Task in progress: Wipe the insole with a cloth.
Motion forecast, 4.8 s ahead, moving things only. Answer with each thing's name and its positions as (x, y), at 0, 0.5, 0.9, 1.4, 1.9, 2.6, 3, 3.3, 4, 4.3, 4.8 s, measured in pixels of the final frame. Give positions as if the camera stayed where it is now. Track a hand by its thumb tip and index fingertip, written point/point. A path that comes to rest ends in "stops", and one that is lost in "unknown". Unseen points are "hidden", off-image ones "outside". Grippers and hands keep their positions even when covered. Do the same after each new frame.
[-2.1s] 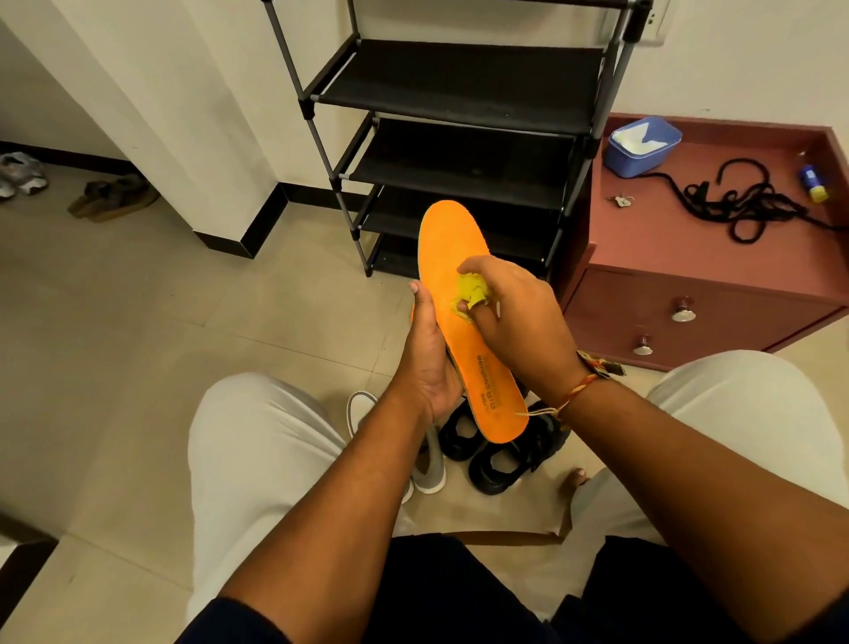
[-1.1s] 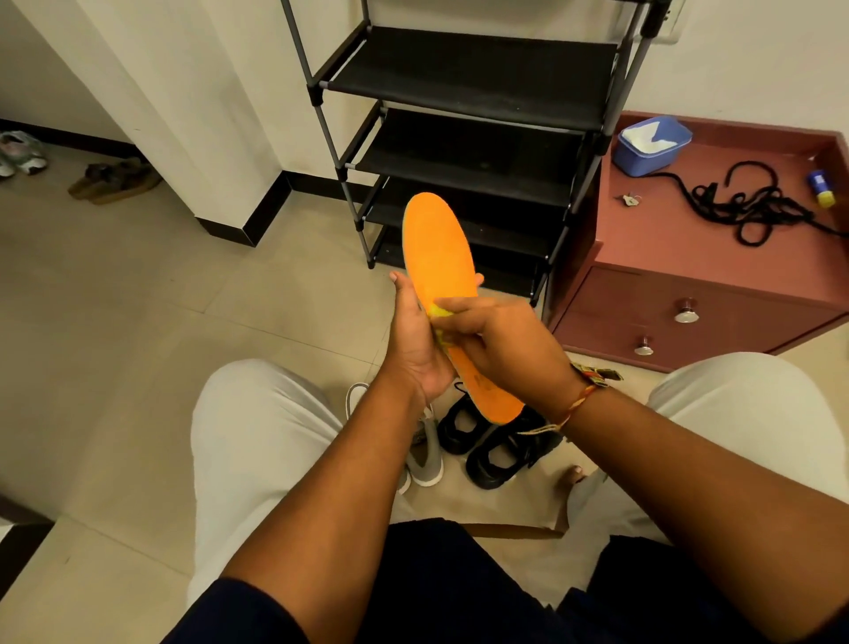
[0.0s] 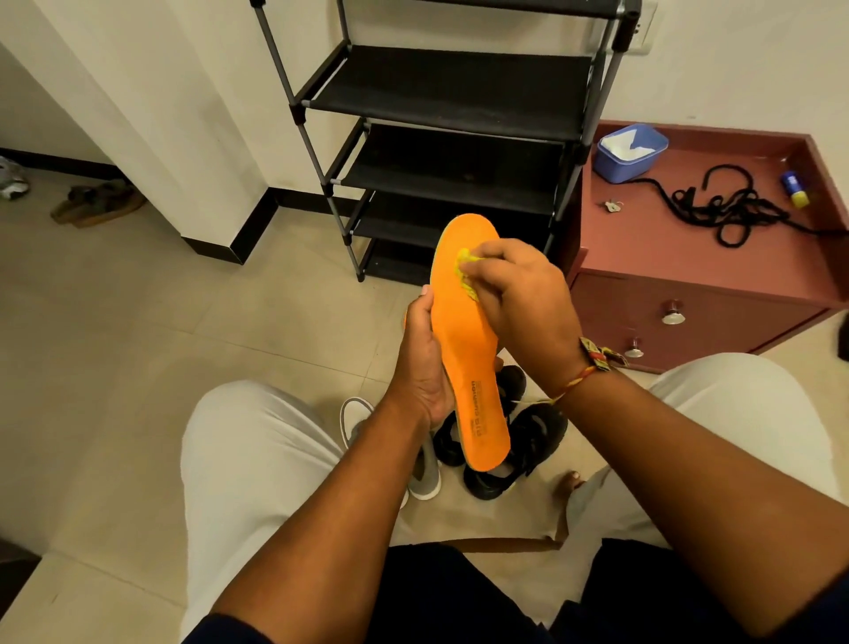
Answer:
orange insole: (468, 341) (446, 312) (472, 353) (478, 361) (477, 355) (483, 353) (473, 347) (463, 350) (469, 358) stops
yellow cloth: (467, 270) (418, 330) (482, 273) (488, 261) (465, 278) (503, 254) (511, 258) (453, 291) (437, 289) (470, 275) (479, 274)
left hand: (429, 290)/(479, 295) (392, 279)/(459, 291) (423, 285)/(475, 292) (438, 291)/(489, 305) (453, 296)/(492, 303) (476, 298)/(499, 309) (448, 290)/(487, 300) (429, 285)/(477, 291) (418, 289)/(478, 294) (423, 287)/(478, 292) (429, 287)/(478, 297)
right hand: (475, 274)/(472, 264) (431, 350)/(417, 342) (488, 279)/(483, 273) (494, 267)/(490, 257) (477, 281)/(469, 270) (516, 252)/(505, 241) (518, 255)/(511, 247) (462, 295)/(454, 283) (452, 299)/(444, 291) (481, 288)/(473, 281) (490, 277)/(482, 271)

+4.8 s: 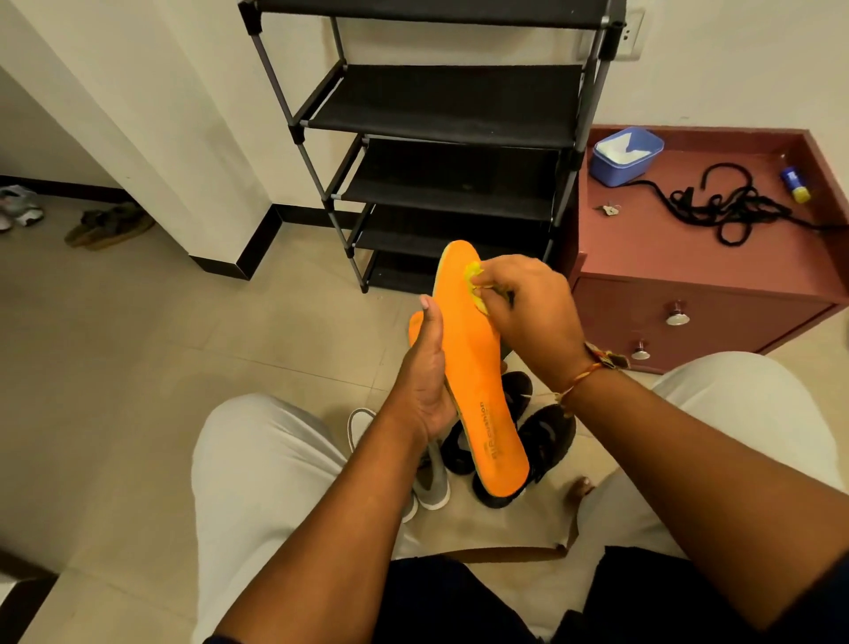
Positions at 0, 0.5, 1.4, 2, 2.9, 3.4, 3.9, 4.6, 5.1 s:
orange insole: (474, 368) (449, 344) (444, 319) (467, 304) (400, 283) (392, 284) (430, 294) (403, 297) (443, 292)
yellow cloth: (475, 284) (444, 311) (465, 317) (477, 308) (418, 355) (423, 349) (431, 339) (409, 356) (445, 311)
left hand: (426, 299)/(476, 306) (385, 292)/(452, 293) (397, 287)/(447, 290) (442, 307)/(480, 310) (367, 297)/(425, 293) (359, 302)/(411, 287) (394, 307)/(453, 306) (364, 303)/(427, 302) (420, 313)/(469, 306)
right hand: (486, 286)/(478, 281) (451, 321)/(444, 316) (461, 315)/(458, 305) (472, 304)/(471, 289) (414, 362)/(404, 343) (424, 358)/(416, 343) (435, 343)/(426, 331) (416, 372)/(400, 342) (451, 331)/(440, 308)

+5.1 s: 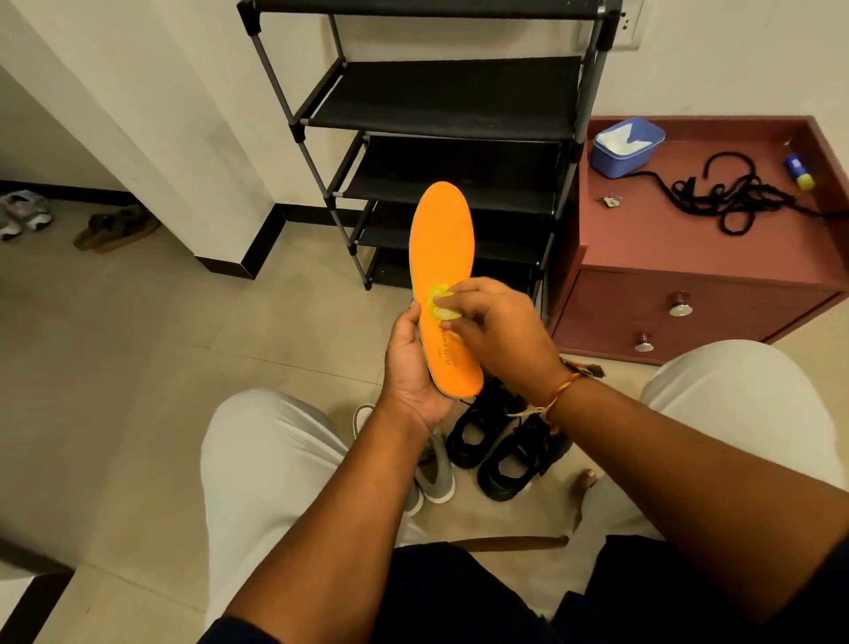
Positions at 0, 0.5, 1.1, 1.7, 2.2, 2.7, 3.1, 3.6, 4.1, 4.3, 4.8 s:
orange insole: (442, 285) (439, 278) (442, 312) (428, 319) (466, 345) (431, 325) (455, 343) (459, 343) (466, 347) (469, 348) (450, 348)
yellow cloth: (444, 304) (433, 316) (453, 303) (420, 342) (473, 286) (417, 345) (461, 288) (459, 271) (469, 260) (490, 255) (432, 308)
left hand: (420, 307)/(468, 299) (414, 305)/(461, 301) (434, 316)/(464, 298) (375, 297)/(450, 300) (425, 302)/(471, 301) (375, 294)/(447, 296) (417, 289)/(465, 290) (434, 281)/(466, 284) (450, 294)/(474, 293) (448, 296)/(469, 295) (403, 287)/(456, 289)
right hand: (450, 324)/(440, 302) (445, 331)/(430, 316) (458, 332)/(442, 286) (423, 353)/(414, 329) (478, 294)/(476, 278) (430, 351)/(417, 341) (463, 292)/(461, 284) (459, 276)/(462, 269) (470, 265)/(472, 257) (486, 259)/(489, 251) (434, 318)/(434, 306)

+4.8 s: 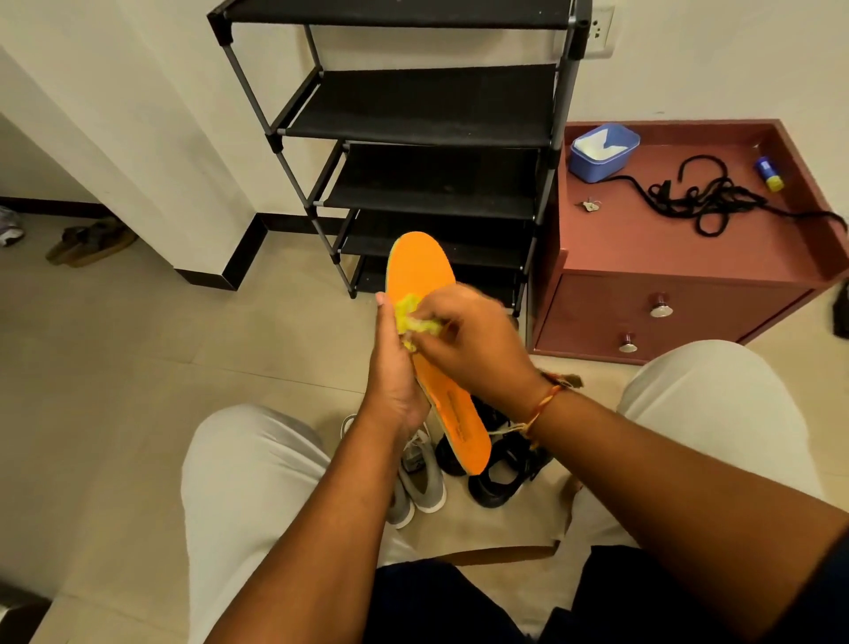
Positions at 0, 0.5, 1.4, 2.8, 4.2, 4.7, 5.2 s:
orange insole: (432, 359) (400, 321) (332, 317) (400, 364) (375, 350) stops
yellow cloth: (413, 320) (398, 347) (457, 354) (447, 371) (486, 290) (630, 174) (595, 140)
left hand: (383, 299)/(438, 299) (333, 293)/(407, 287) (234, 320)/(298, 282) (396, 380)/(398, 376) (471, 293)/(476, 283) (596, 192)/(602, 182) (581, 188)/(580, 174)
right hand: (414, 330)/(414, 318) (403, 359)/(402, 348) (453, 363)/(451, 355) (436, 359)/(443, 378) (484, 281)/(487, 280) (630, 168)/(634, 177) (614, 142)/(611, 143)

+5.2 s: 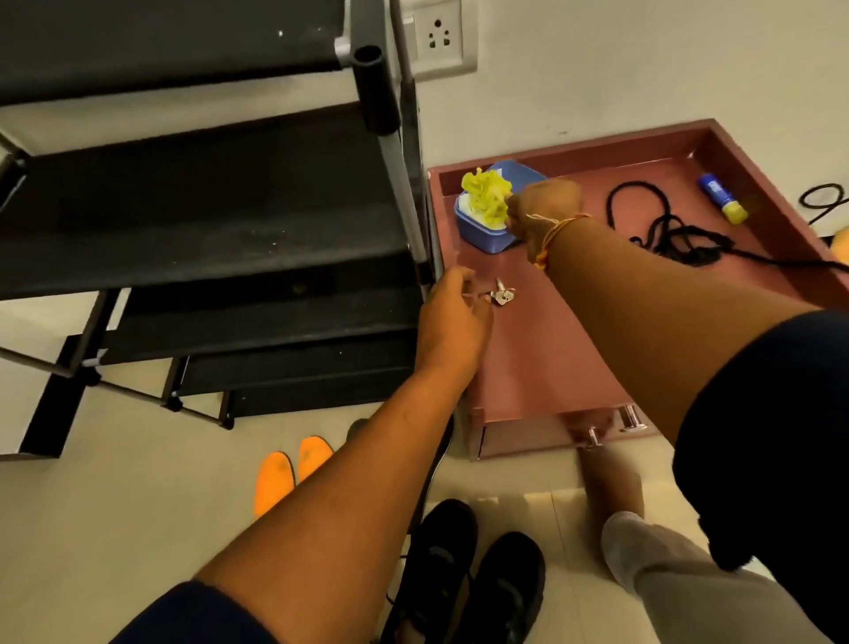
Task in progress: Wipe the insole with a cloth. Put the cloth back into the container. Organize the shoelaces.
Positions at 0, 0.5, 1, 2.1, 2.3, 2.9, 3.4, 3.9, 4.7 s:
yellow cloth: (486, 197) (491, 217) stops
black sneaker: (503, 591) (503, 591) (503, 591) (503, 591) (504, 598) (459, 557) (292, 504) (303, 472) (313, 475)
left hand: (479, 295)/(473, 270) (444, 443)/(443, 437) outside outside outside outside outside/(152, 619) (244, 608)/(180, 561) (242, 614)/(189, 567)
right hand: (513, 196)/(508, 196) (478, 352)/(495, 359) outside outside outside outside outside/(281, 609) (286, 596)/(293, 555) (328, 538)/(319, 534)

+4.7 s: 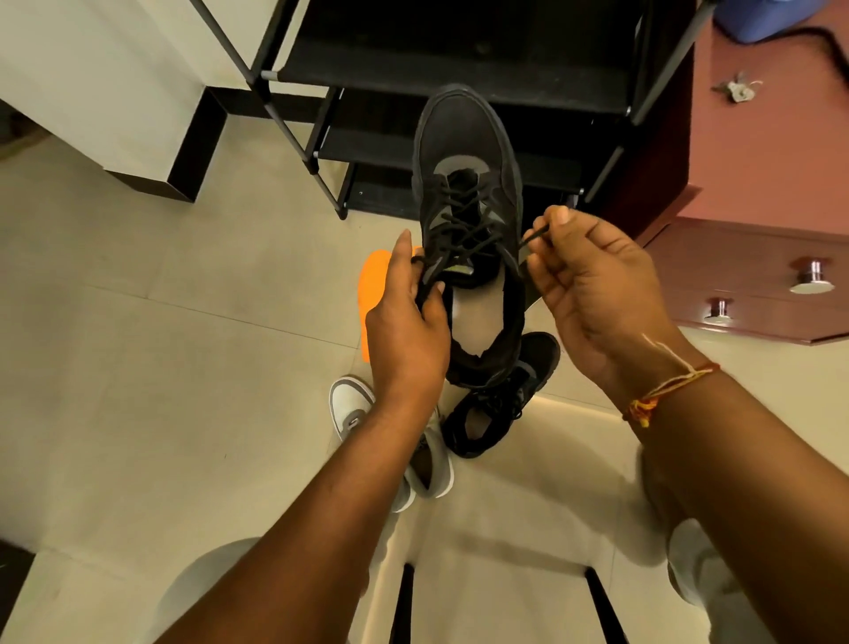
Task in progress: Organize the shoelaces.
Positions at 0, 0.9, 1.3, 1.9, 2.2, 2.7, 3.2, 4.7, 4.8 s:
black sneaker: (467, 235) (490, 286) (486, 303) (498, 338) (501, 341) (440, 315) (475, 299) (499, 297) (494, 298)
left hand: (433, 287)/(397, 234) (399, 258)/(400, 269) (482, 291)/(449, 260) (482, 322)/(479, 259) (481, 327)/(476, 253) (414, 306)/(392, 249) (451, 300)/(454, 277) (474, 303)/(477, 261) (472, 298)/(476, 259)
right hand: (560, 219)/(544, 220) (530, 279)/(524, 247) (517, 287)/(520, 262) (484, 301)/(491, 275) (505, 290)/(491, 280) (565, 243)/(537, 233) (512, 324)/(472, 318) (497, 309)/(487, 297) (503, 312)/(494, 294)

